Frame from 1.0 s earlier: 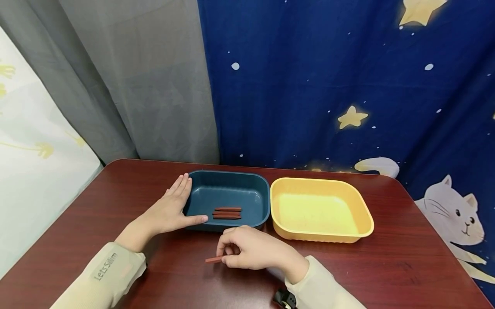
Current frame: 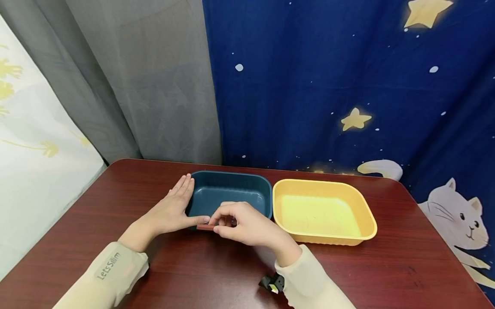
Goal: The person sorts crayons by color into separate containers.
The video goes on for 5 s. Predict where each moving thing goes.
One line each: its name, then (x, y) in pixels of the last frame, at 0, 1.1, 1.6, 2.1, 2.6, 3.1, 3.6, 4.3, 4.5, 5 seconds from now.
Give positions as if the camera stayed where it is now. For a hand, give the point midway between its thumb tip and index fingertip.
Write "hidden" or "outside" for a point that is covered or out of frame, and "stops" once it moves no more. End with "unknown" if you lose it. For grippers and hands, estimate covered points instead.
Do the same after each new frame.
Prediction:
reddish-brown crayon: (212, 227) (216, 204) (219, 203) (223, 204) (224, 210) (225, 213) stops
right hand: (208, 230) (210, 206) (213, 205) (217, 206) (217, 210) (217, 214) (216, 209) (236, 196) (249, 198) (283, 202)

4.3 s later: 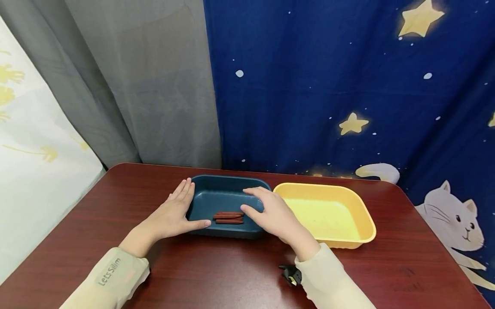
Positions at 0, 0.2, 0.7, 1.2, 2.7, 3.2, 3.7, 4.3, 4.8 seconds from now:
right hand: (237, 199) (250, 201) (283, 205) (321, 206) (342, 208) (341, 208) unknown

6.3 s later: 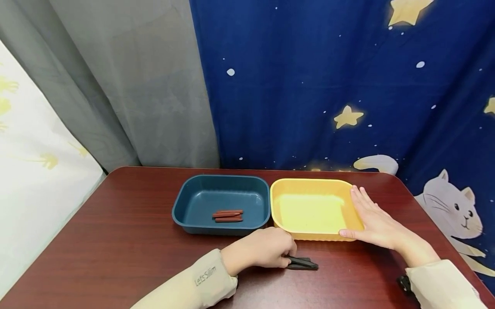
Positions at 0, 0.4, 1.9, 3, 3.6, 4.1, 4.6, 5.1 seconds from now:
black crayon: (302, 263) (308, 263) (312, 215) hidden hidden hidden hidden hidden
left hand: (282, 264) (287, 261) (297, 221) (294, 219) (308, 226) (304, 256) (293, 262) (287, 264)

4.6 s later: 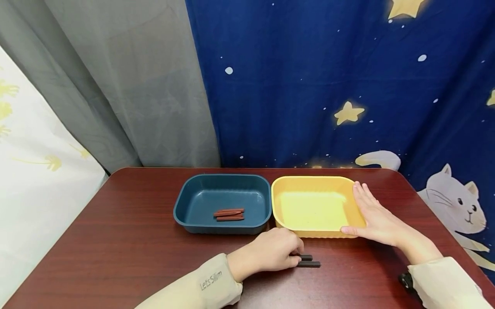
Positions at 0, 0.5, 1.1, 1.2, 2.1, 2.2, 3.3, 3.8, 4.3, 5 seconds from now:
black crayon: (303, 257) (302, 259) (303, 264) (303, 265) (311, 255) (312, 251) (307, 217) (309, 218) (307, 220) (302, 220)
left hand: (295, 260) (289, 263) (289, 264) (289, 264) (297, 258) (299, 254) (297, 220) (298, 220) (294, 220) (300, 215)

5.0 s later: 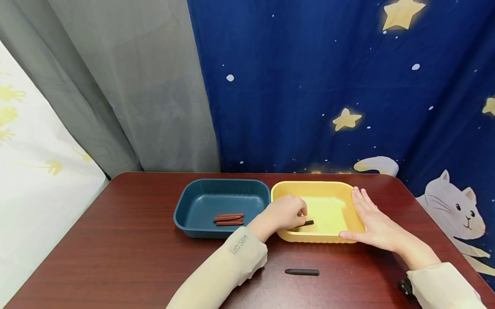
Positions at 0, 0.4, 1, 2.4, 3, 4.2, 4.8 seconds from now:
black crayon: (302, 272) (302, 272) (302, 272) (305, 270) (308, 255) (303, 213) (299, 219)
left hand: (299, 219) (303, 226) (300, 261) (292, 272) (293, 255) (295, 216) (287, 219)

